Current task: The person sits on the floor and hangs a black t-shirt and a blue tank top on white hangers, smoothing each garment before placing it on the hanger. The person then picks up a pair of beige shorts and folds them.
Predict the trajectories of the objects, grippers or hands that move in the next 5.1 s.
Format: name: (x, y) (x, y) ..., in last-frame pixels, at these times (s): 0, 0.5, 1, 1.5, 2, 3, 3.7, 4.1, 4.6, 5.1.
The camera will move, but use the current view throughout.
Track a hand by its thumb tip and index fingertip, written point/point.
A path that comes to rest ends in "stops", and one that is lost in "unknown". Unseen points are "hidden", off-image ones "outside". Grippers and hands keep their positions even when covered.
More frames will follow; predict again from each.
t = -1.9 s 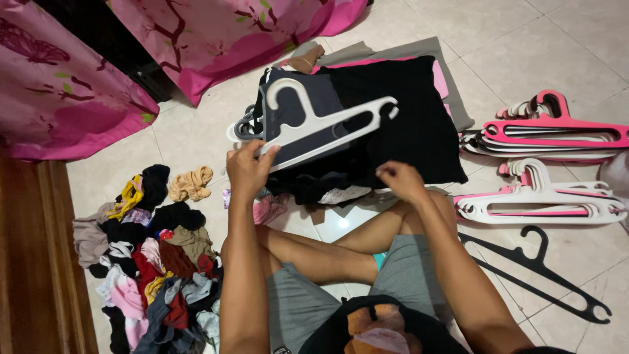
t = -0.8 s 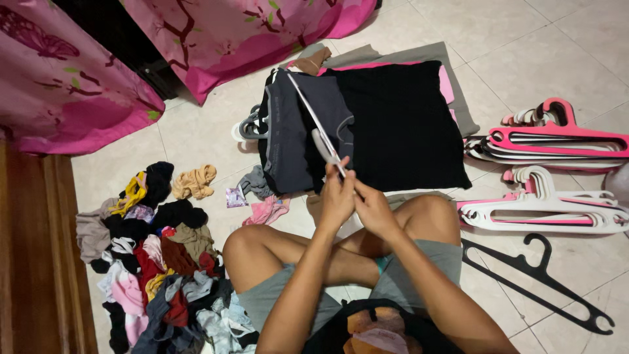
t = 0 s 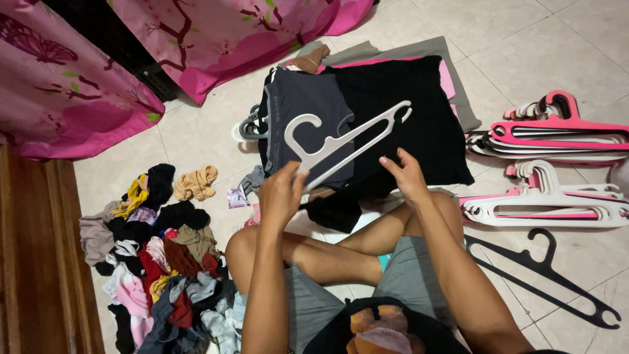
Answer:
white plastic hanger: (332, 148) (312, 143) (301, 143) (313, 153) (317, 156) (292, 139) (281, 121) (276, 118) stops
black strappy top: (349, 197) (341, 196) (354, 197) (341, 204) (347, 204) (371, 135) (353, 123) (354, 135) (358, 142) (353, 139)
left hand: (304, 170)/(301, 167) (287, 165)/(281, 162) (284, 167)/(282, 168) (298, 175)/(296, 176) (301, 179)/(298, 180) (295, 150)/(294, 153) (295, 126)/(284, 118) (346, 101)/(343, 83) (357, 112)/(343, 85) (353, 104)/(345, 87)
right hand: (383, 160)/(383, 160) (379, 186)/(378, 185) (408, 173)/(405, 165) (377, 183)/(373, 184) (389, 171)/(384, 170) (406, 97)/(410, 77) (375, 86)/(371, 79) (372, 83)/(370, 79) (371, 89)/(366, 79) (361, 117)/(367, 119)

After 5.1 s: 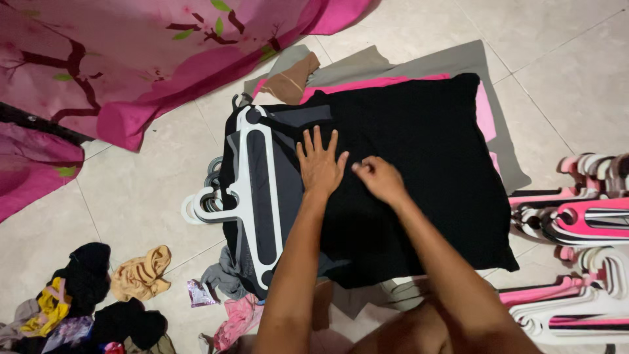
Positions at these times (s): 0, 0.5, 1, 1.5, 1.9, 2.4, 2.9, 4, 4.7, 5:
black strappy top: (349, 197) (351, 187) (347, 172) (346, 182) (344, 185) (344, 185) (348, 188) (341, 179) (348, 183) (348, 173)
left hand: (347, 154)/(335, 131) (365, 145)/(346, 119) (350, 187)/(344, 167) (349, 219)/(332, 194) (331, 243)/(319, 231) (328, 231)/(323, 231) (330, 236)/(320, 238) (374, 236)/(364, 208) (384, 230)/(383, 218) (384, 235)/(388, 223)
right hand: (357, 166)/(364, 166) (368, 166)/(371, 166) (364, 192)/(377, 200) (375, 204)/(379, 207) (377, 230)/(384, 228) (382, 225)/(383, 225) (384, 223)/(384, 228) (384, 186)/(386, 185) (352, 119)/(348, 110) (360, 105)/(357, 98)

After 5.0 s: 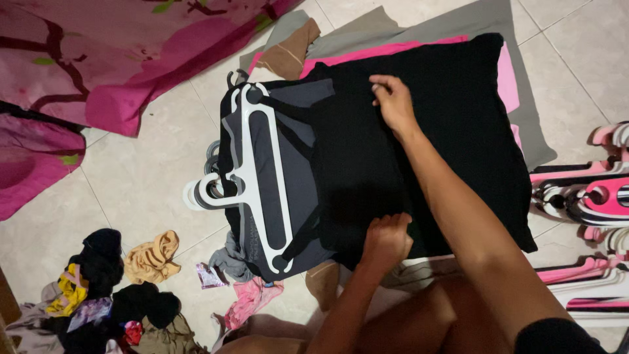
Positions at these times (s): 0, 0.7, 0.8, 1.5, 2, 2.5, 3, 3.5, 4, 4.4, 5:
black strappy top: (362, 167) (371, 186) stops
left hand: (401, 233)/(406, 220) (350, 158)/(337, 129) (351, 157)/(331, 128) (362, 195)/(349, 169) (365, 213)/(340, 187) (344, 258)/(319, 228) (313, 256)/(279, 237) (315, 316)/(318, 315) outside outside (162, 323)/(158, 310)
right hand: (374, 88)/(370, 80) (337, 142)/(342, 113) (344, 132)/(354, 103) (359, 186)/(370, 158) (394, 186)/(402, 166) (372, 229)/(385, 197) (384, 232)/(400, 202) (358, 274)/(359, 271) outside outside (194, 319)/(178, 309)

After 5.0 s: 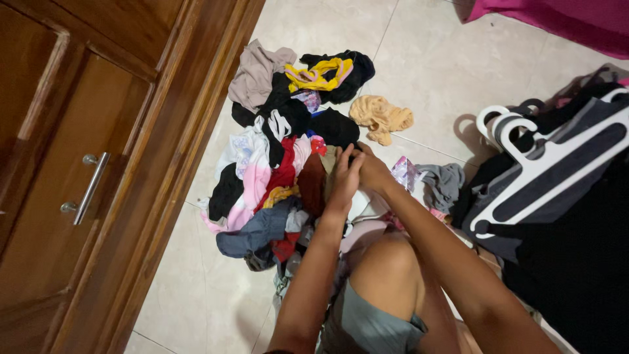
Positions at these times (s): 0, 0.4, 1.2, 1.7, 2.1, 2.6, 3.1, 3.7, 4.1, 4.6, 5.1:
black tank top with blue trim: (333, 127) (333, 127) (391, 193) (460, 254) (568, 317) outside outside (574, 353) (600, 346) outside outside
left hand: (361, 155)/(353, 144) (351, 154)/(345, 146) (394, 232)/(397, 210) (458, 281)/(459, 255) (548, 327)/(577, 306) outside outside (609, 317)/(613, 308) (620, 348)/(613, 344) outside (623, 352)/(623, 345)
right hand: (350, 175)/(346, 157) (356, 157)/(360, 151) (426, 209)/(412, 188) (472, 285)/(483, 268) outside/(603, 346) outside outside outside outside outside outside

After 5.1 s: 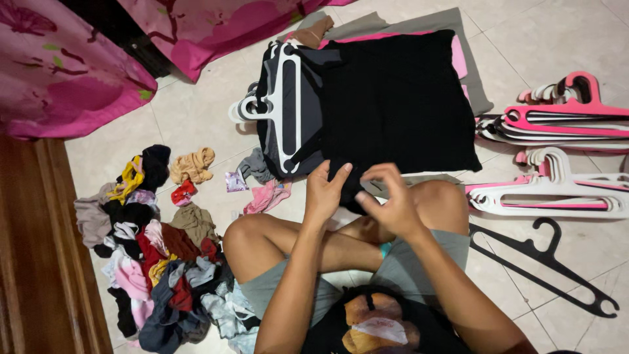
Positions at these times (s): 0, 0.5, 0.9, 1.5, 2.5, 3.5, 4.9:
black tank top with blue trim: (352, 187) (354, 177) (362, 197) (364, 193) (359, 189) (361, 191) (356, 188)
left hand: (349, 166)/(352, 162) (355, 180)/(353, 181) (350, 169)/(350, 172) (354, 177)/(348, 158) (339, 164)/(343, 152) (357, 171)/(359, 157) (347, 163)/(344, 160)
right hand: (361, 195)/(366, 175) (371, 173)/(368, 174) (367, 174)/(367, 186) (372, 179)/(366, 177) (371, 173)/(370, 163) stops

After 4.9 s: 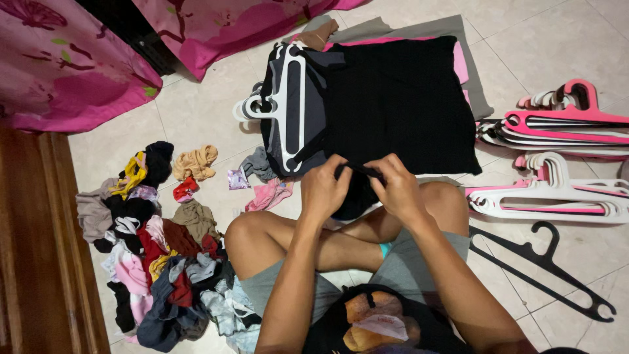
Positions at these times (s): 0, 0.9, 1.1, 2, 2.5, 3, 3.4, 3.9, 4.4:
black tank top with blue trim: (357, 191) (352, 183) (358, 184) (358, 178) (362, 180) (349, 161) (353, 166) (343, 190) (357, 194)
left hand: (348, 166)/(345, 163) (325, 160)/(324, 156) (331, 165)/(327, 157) (294, 174)/(288, 151) (288, 177)/(289, 174) (260, 153)/(260, 147) (290, 165)/(286, 152) (343, 166)/(342, 160) (359, 187)/(353, 182)
right hand: (370, 177)/(366, 165) (386, 168)/(379, 158) (396, 160)/(386, 146) (439, 144)/(436, 139) (437, 144)/(435, 130) (433, 146)/(428, 142) (416, 150)/(417, 143) (352, 182)/(353, 153) (364, 163)/(358, 160)

